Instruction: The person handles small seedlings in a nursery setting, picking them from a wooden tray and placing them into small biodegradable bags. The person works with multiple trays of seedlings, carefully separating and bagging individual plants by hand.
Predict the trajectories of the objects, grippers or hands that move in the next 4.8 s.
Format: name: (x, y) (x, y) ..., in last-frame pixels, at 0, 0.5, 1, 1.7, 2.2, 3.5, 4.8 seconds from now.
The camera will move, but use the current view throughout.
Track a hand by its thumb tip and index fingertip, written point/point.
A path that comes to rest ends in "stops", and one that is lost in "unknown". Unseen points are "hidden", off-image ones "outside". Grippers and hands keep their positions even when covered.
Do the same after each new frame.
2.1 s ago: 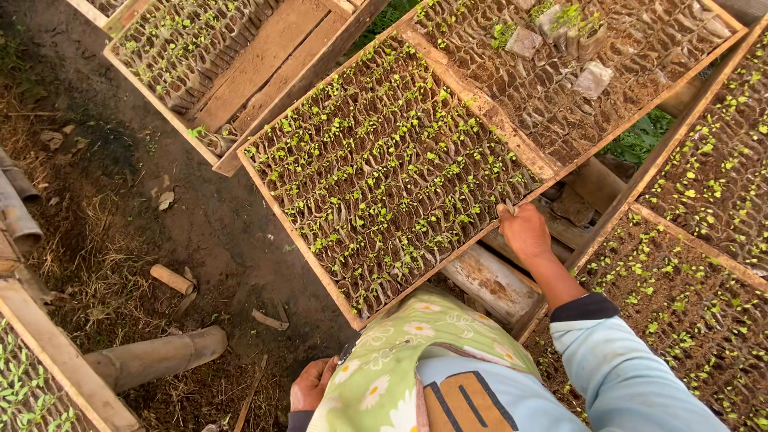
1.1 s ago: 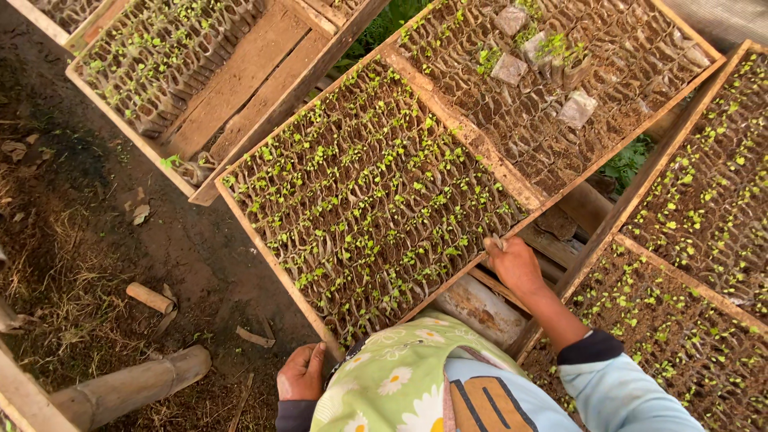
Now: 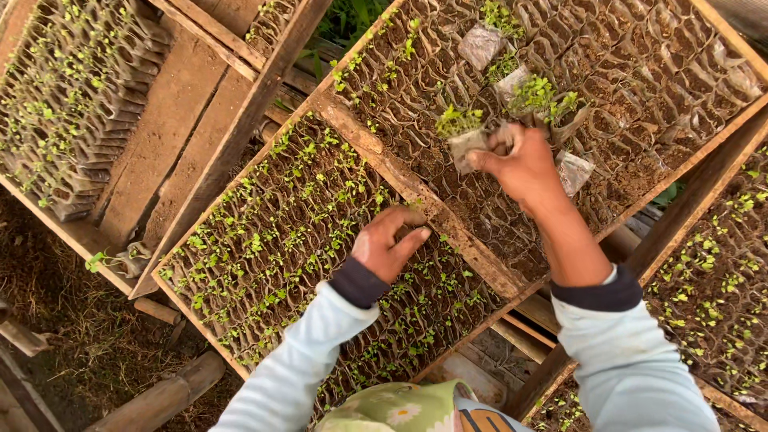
small plastic seedling bag: (468, 149) (442, 185) (449, 197) (464, 209) (509, 222) (500, 224) (500, 224)
pair of brownish seedling bags: (562, 120) (562, 120) (562, 120) (562, 120) hidden (576, 116) (702, 62)
thin dibber stick: (504, 136) (496, 184) (470, 193) (502, 192) (521, 71) (580, 99) (538, 80)
clump of loose green seedlings: (457, 121) (431, 160) (444, 174) (478, 185) (422, 141) stops
left hand: (425, 228)/(423, 222) (438, 192)/(427, 192) (451, 198)/(440, 192) (466, 209)/(460, 188) (502, 228)/(503, 204) (423, 259)/(428, 237) (417, 266)/(421, 246)
right hand: (477, 157)/(487, 151) (466, 185)/(466, 170) (452, 188)/(450, 180) (463, 186)/(469, 189) (502, 79)/(498, 71) (573, 143)/(565, 117) (531, 133)/(532, 82)

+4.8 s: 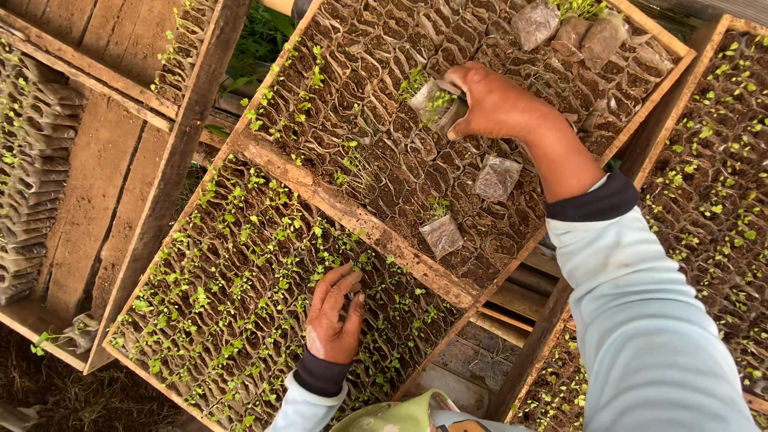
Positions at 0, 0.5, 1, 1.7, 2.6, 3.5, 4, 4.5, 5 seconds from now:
small plastic bag of soil: (497, 178) (497, 178) (497, 178) hidden (471, 233) (256, 358) (154, 413) (48, 338) (97, 307)
bunch of small seedling bags: (436, 104) (427, 119) (569, 49) (552, 71) stops
thin dibber stick: (448, 86) (441, 101) (426, 74) (406, 38) hidden hidden hidden hidden hidden
left hand: (358, 295)/(359, 274) (364, 299)/(366, 280) (364, 303)/(368, 283) (349, 299)/(350, 279) (376, 298)/(370, 266) (253, 380)/(257, 362) (159, 425)/(146, 409) (169, 393)/(162, 386) (169, 414)/(162, 404)
right hand: (452, 141)/(445, 88) (440, 149)/(433, 99) (551, 60)/(581, 37) (415, 55)/(412, 46) (451, 237)/(451, 235) (229, 404)/(237, 354) outside/(132, 415) (56, 358)/(60, 337) (110, 297)/(112, 300)

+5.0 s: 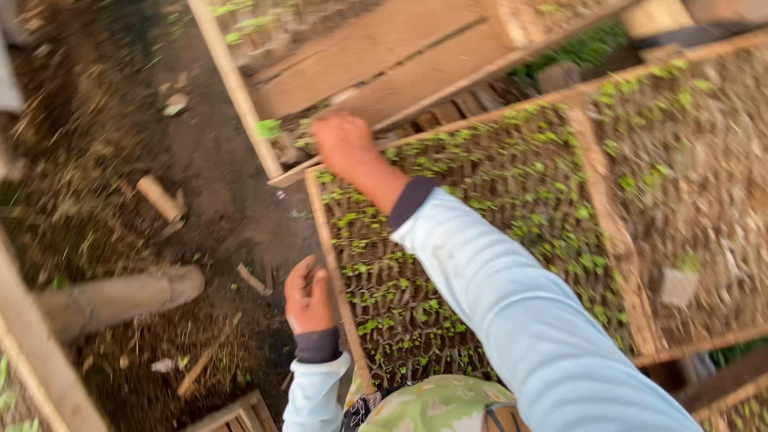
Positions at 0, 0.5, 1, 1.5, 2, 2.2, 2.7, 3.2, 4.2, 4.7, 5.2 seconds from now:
small plastic bag of soil: (307, 138) (326, 136) stops
thin dibber stick: hidden (556, 234) (678, 199) (667, 196) (719, 220) (733, 217) (740, 223) (755, 190) outside (756, 121) outside
single green seedling: hidden hidden hidden hidden outside (748, 193) outside (751, 116) (714, 126) (725, 121) (739, 115)
left hand: (317, 274)/(310, 261) (336, 282)/(318, 262) (508, 256)/(503, 236) (611, 221)/(636, 206) (701, 210)/(730, 181) (664, 203)/(684, 194) (720, 200)/(732, 195) (702, 119)/(690, 124) (667, 127)/(675, 124) (659, 128)/(657, 122) (647, 176)/(679, 179)
right hand: (325, 138)/(323, 141) (550, 235)/(545, 234) (667, 208)/(675, 203) (665, 207)/(661, 204) (714, 214)/(714, 210) (724, 211)/(727, 209) (732, 214)/(735, 214) outside outside/(764, 123) (743, 122)/(741, 133) outside

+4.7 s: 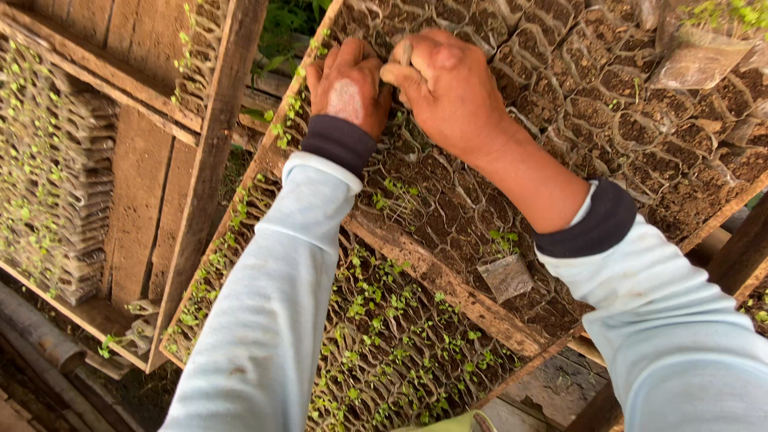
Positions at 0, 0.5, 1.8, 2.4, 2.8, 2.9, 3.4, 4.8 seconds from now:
thin dibber stick: (404, 54) (433, 115) (445, 193) (458, 185) (451, 180) (448, 183) (433, 195) (452, 77)
clump of loose green seedlings: (396, 197) (396, 197) (417, 209) (418, 213) stops
single green seedling: hidden hidden hidden (422, 197) (412, 188) (410, 186) (399, 177) (353, 132)
left hand: (387, 85)/(379, 81) (377, 178)/(403, 161) (391, 223)/(397, 192) (418, 214)/(423, 195) (436, 227)/(414, 155) (431, 223)/(428, 177) (391, 191)/(390, 178) (345, 130)/(351, 135)
right hand: (391, 68)/(404, 78) (406, 124)/(421, 139) (429, 207)/(426, 195) (435, 206)/(434, 208) (439, 200)/(435, 205) (437, 203)/(433, 208) (413, 225)/(405, 197) (430, 99)/(439, 105)

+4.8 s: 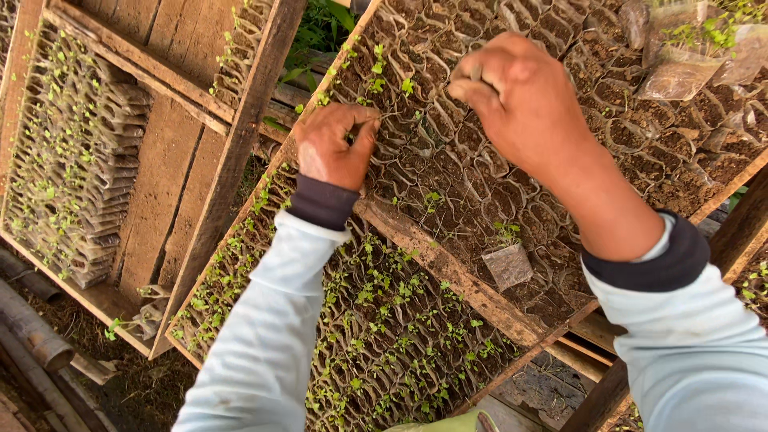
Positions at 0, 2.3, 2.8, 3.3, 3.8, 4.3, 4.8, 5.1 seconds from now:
thin dibber stick: (473, 72) (486, 79) (464, 189) (458, 223) (465, 230) (468, 227) (480, 218) (498, 213)
clump of loose green seedlings: (430, 202) (430, 202) (430, 202) (422, 209) (429, 223) (433, 221) (442, 222) (450, 218)
single green seedling: (377, 124) (361, 112) stops
left hand: (371, 118)/(376, 123) (404, 168)/(410, 163) (426, 219)/(420, 213) (427, 226)/(419, 222) (435, 238)/(428, 232) (445, 249)/(438, 241) (433, 228)/(434, 221) (433, 224)/(435, 221)
right hand: (453, 90)/(460, 96) (474, 74)/(489, 114) (482, 193)/(475, 192) (448, 233)/(444, 224) (433, 243)/(432, 232) (439, 240)/(436, 237) (451, 234)/(446, 234) (466, 229)/(458, 202)

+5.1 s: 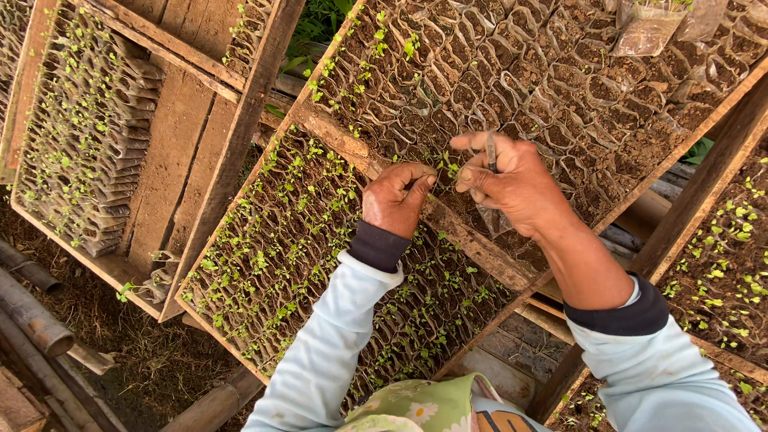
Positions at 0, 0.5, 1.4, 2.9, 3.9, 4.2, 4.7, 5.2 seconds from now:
thin dibber stick: (491, 156) (495, 151) (471, 139) (403, 46) (424, 45) (435, 35) (424, 40) (427, 33)
single green seedling: hidden (456, 168) (428, 169) (375, 62) hidden hidden hidden hidden
left hand: (432, 173)/(433, 170) (455, 182)/(449, 147) (441, 172)/(441, 163) (368, 67)/(369, 70) (393, 71)/(395, 69) (393, 66)/(396, 69) (400, 70)/(400, 71) (392, 78)/(405, 79)
right hand: (462, 172)/(455, 150) (464, 168)/(460, 131) (452, 164)/(447, 118) (393, 58)/(398, 47) (407, 48)/(413, 41) (414, 39)/(421, 34) (408, 43)/(412, 42) (411, 34)/(419, 39)

